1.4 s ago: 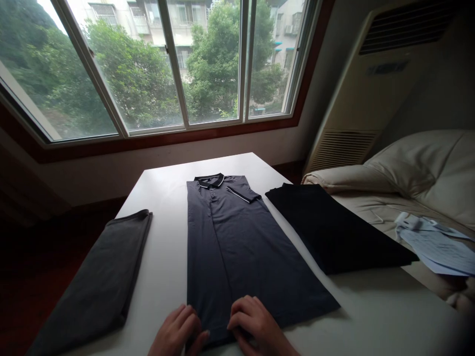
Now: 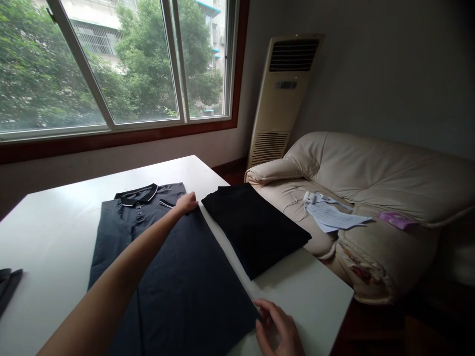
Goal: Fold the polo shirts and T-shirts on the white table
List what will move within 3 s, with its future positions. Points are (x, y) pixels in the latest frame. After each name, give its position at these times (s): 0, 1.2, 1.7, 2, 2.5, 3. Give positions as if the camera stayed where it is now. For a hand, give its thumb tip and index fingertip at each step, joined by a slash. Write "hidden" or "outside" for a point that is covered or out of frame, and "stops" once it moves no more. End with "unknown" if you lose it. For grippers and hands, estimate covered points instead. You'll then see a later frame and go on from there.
navy polo shirt: (167, 267) (151, 268) (154, 286) (150, 289) (127, 308) (118, 316)
left hand: (196, 203)/(196, 201) (163, 189)/(167, 186) (147, 212)/(144, 204) (148, 219)/(148, 212) (138, 229)/(140, 223) outside

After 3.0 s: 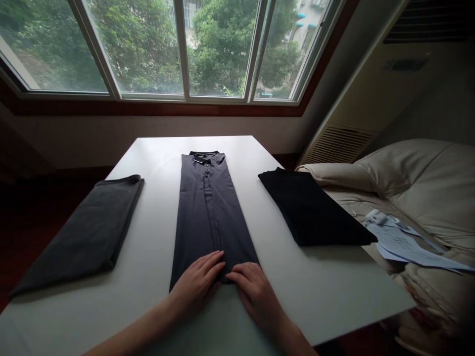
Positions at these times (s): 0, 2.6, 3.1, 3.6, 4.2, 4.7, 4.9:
navy polo shirt: (212, 220) (210, 228) (209, 218) (212, 219) (307, 155) (474, 196) (371, 187)
left hand: (218, 281)/(227, 265) (187, 177)/(200, 180) (187, 190)/(179, 185) (196, 182)/(192, 186) (290, 123)/(281, 108) (410, 116)/(404, 95) (329, 137)/(328, 125)
right hand: (241, 280)/(227, 277) (228, 171)/(222, 173) (232, 186)/(237, 188) (231, 188)/(233, 179) (348, 148)/(336, 138) unknown

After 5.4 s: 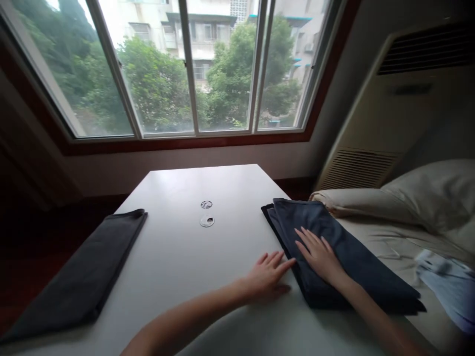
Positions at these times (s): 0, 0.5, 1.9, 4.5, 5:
navy polo shirt: (338, 252) (278, 216) stops
gray printed T-shirt: (89, 272) (49, 271) (148, 220) (175, 236) (189, 221)
left hand: (292, 295)/(295, 263) (122, 262)/(121, 252) (157, 214)/(155, 209) (176, 211)/(177, 205) (180, 200)/(181, 196)
right hand: (298, 246)/(295, 233) (267, 281)/(261, 258) (212, 203)/(208, 196) (224, 204)/(221, 199) (223, 193)/(221, 190)

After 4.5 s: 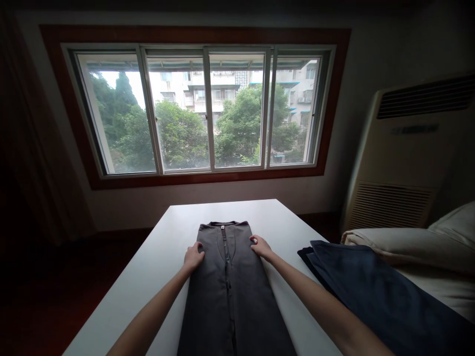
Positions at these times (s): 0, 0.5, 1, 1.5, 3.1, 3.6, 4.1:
gray printed T-shirt: (229, 292) (232, 281) (231, 287) stops
left hand: (203, 253)/(203, 246) (204, 239)/(205, 235) (228, 249)/(223, 242) (206, 245)/(207, 234) (173, 241)/(175, 231) (143, 256)/(145, 248) (160, 263)/(167, 251)
right hand: (254, 247)/(250, 240) (249, 233)/(246, 229) (230, 248)/(229, 241) (258, 236)/(250, 227) (282, 230)/(282, 229) (303, 241)/(298, 238) unknown

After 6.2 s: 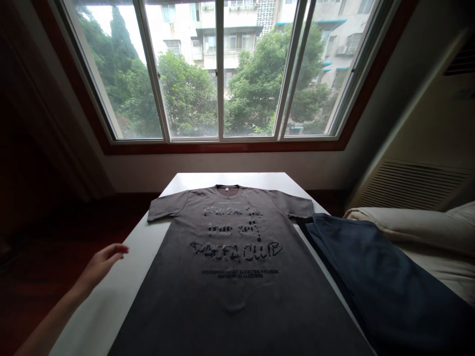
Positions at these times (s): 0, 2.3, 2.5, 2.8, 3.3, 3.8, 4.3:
left hand: (125, 254)/(129, 253) (153, 235)/(149, 228) stops

